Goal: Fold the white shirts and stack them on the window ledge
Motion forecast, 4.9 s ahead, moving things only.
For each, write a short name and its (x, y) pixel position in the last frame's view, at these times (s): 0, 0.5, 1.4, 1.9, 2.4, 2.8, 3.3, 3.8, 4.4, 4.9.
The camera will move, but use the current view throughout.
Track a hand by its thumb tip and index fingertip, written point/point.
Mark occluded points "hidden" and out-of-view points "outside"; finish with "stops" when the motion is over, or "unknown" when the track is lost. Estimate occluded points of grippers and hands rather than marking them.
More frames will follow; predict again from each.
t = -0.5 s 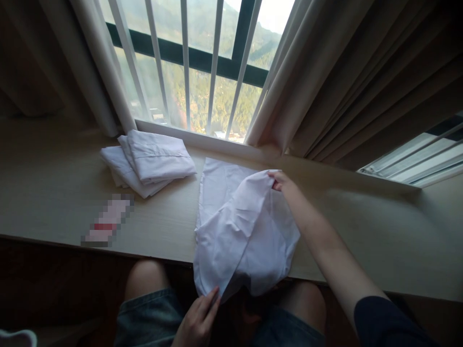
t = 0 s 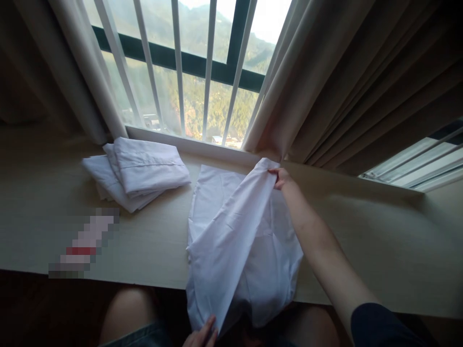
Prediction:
white collared shirt: (241, 244) (241, 244) (238, 252) (239, 252) (244, 255) (246, 238) (281, 235) (278, 240) (275, 236) (275, 236)
right hand: (268, 174)/(267, 171) (266, 204)/(265, 193) (280, 186)/(280, 186) (274, 186)/(273, 181) (269, 212)/(267, 202) (292, 224)/(292, 215) (319, 251)/(320, 239) (313, 255)/(310, 241) (310, 257)/(307, 242) (315, 263)/(306, 248)

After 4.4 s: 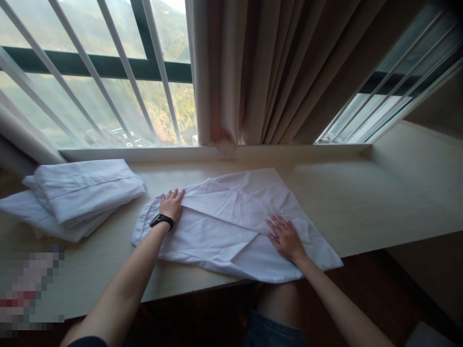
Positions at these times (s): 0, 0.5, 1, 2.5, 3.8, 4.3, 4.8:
white collared shirt: (236, 225) (236, 225) (236, 225) (214, 243) (210, 227) stops
left hand: (179, 203)/(186, 191) (186, 205)/(197, 193) (198, 219)/(206, 211) (170, 287)/(179, 280) (167, 253)/(158, 257) (164, 249)/(160, 252) (179, 239)/(173, 239)
right hand: (270, 234)/(267, 220) (276, 238)/(267, 226) (293, 240)/(279, 230) (323, 306)/(313, 294) (302, 237)/(301, 237) (302, 235)/(302, 232) (302, 237)/(303, 230)

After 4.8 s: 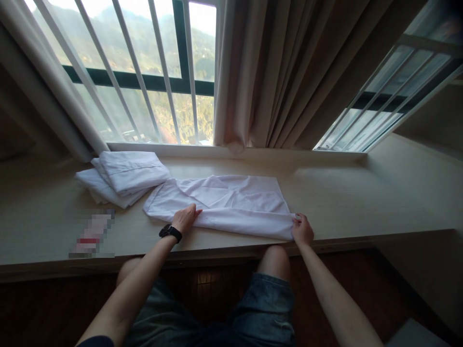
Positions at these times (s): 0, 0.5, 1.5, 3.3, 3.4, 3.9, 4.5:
left hand: (200, 210)/(194, 212) (198, 209)/(198, 207) (215, 220)/(217, 209) (229, 221)/(233, 209) stops
right hand: (296, 219)/(297, 215) (289, 215)/(289, 210) (267, 206)/(266, 200) (272, 186)/(269, 178) (268, 183)/(264, 175) (266, 172)/(266, 171) (288, 221)/(282, 219)

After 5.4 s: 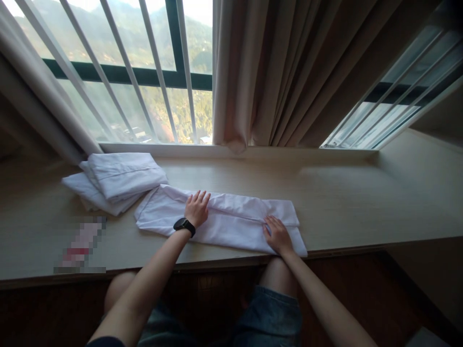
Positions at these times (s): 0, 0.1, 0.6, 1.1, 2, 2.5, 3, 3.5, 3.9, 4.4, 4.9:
white collared shirt: (221, 220) (221, 220) (223, 222) (223, 222) (218, 231) (218, 229) (213, 226) (205, 224) stops
left hand: (207, 208)/(212, 198) (203, 204)/(207, 199) (192, 210)/(198, 205) (178, 210)/(178, 205) (166, 259)/(165, 254) (162, 237)/(159, 239) (195, 230)/(189, 231) (192, 228)/(189, 232) (191, 228)/(188, 232) (192, 230)/(191, 229) (212, 227)/(209, 214)
right hand: (265, 228)/(263, 220) (266, 228)/(264, 220) (266, 227)/(264, 221) (267, 228)/(265, 221) (208, 237)/(205, 234) (203, 224)/(209, 221) (205, 226)/(213, 217) (273, 229)/(278, 226) (293, 227)/(297, 228) (288, 217)/(290, 212) (279, 220)/(282, 212)

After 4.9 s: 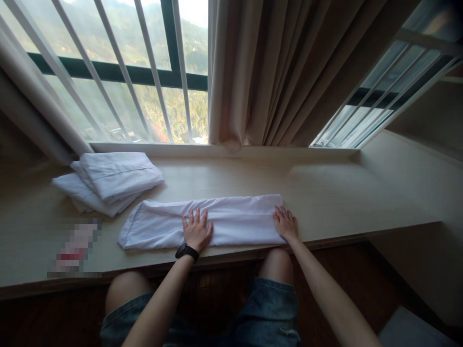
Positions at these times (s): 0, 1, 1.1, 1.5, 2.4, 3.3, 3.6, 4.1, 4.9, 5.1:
white collared shirt: (205, 222) (213, 226) (213, 226) (212, 225) (186, 228) stops
left hand: (212, 224)/(208, 212) (211, 229)/(215, 216) (211, 228)/(215, 217) (211, 229)/(213, 217) (207, 229)/(209, 221) (206, 228)/(209, 219) (197, 220)/(198, 211) (198, 223)/(200, 216) (195, 212)/(197, 202) (177, 208)/(177, 200)
right hand: (275, 215)/(277, 207) (282, 216)/(284, 215) (280, 217)/(281, 214) (281, 212)/(282, 217) (212, 230)/(213, 218) (212, 241)/(209, 225) (207, 247)/(202, 231) (207, 236)/(203, 224) (205, 227)/(203, 216) (204, 228)/(202, 218)

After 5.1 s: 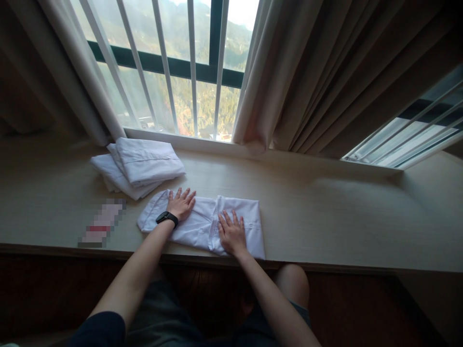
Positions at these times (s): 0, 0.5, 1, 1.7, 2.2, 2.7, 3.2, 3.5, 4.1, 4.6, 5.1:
white collared shirt: (204, 223) (204, 223) (206, 231) (212, 237) (217, 230) (254, 228) (253, 231) (249, 240) (229, 241) stops
left hand: (195, 200)/(196, 193) (197, 214)/(200, 200) (180, 238)/(179, 222) (156, 245)/(157, 244) (163, 208)/(169, 204) (283, 191)/(272, 198) (244, 211)/(235, 204) (232, 225)/(221, 222) (206, 225)/(203, 224) (216, 220)/(209, 214) (211, 219)/(207, 221)
right hand: (220, 226)/(218, 215) (218, 227)/(218, 214) (224, 230)/(221, 221) (220, 230)/(220, 217) (229, 225)/(226, 215) (225, 232)/(227, 218) (243, 246)/(241, 236) (274, 255)/(261, 250) (254, 234)/(256, 229) (255, 236)/(256, 233) (252, 231)/(253, 231)

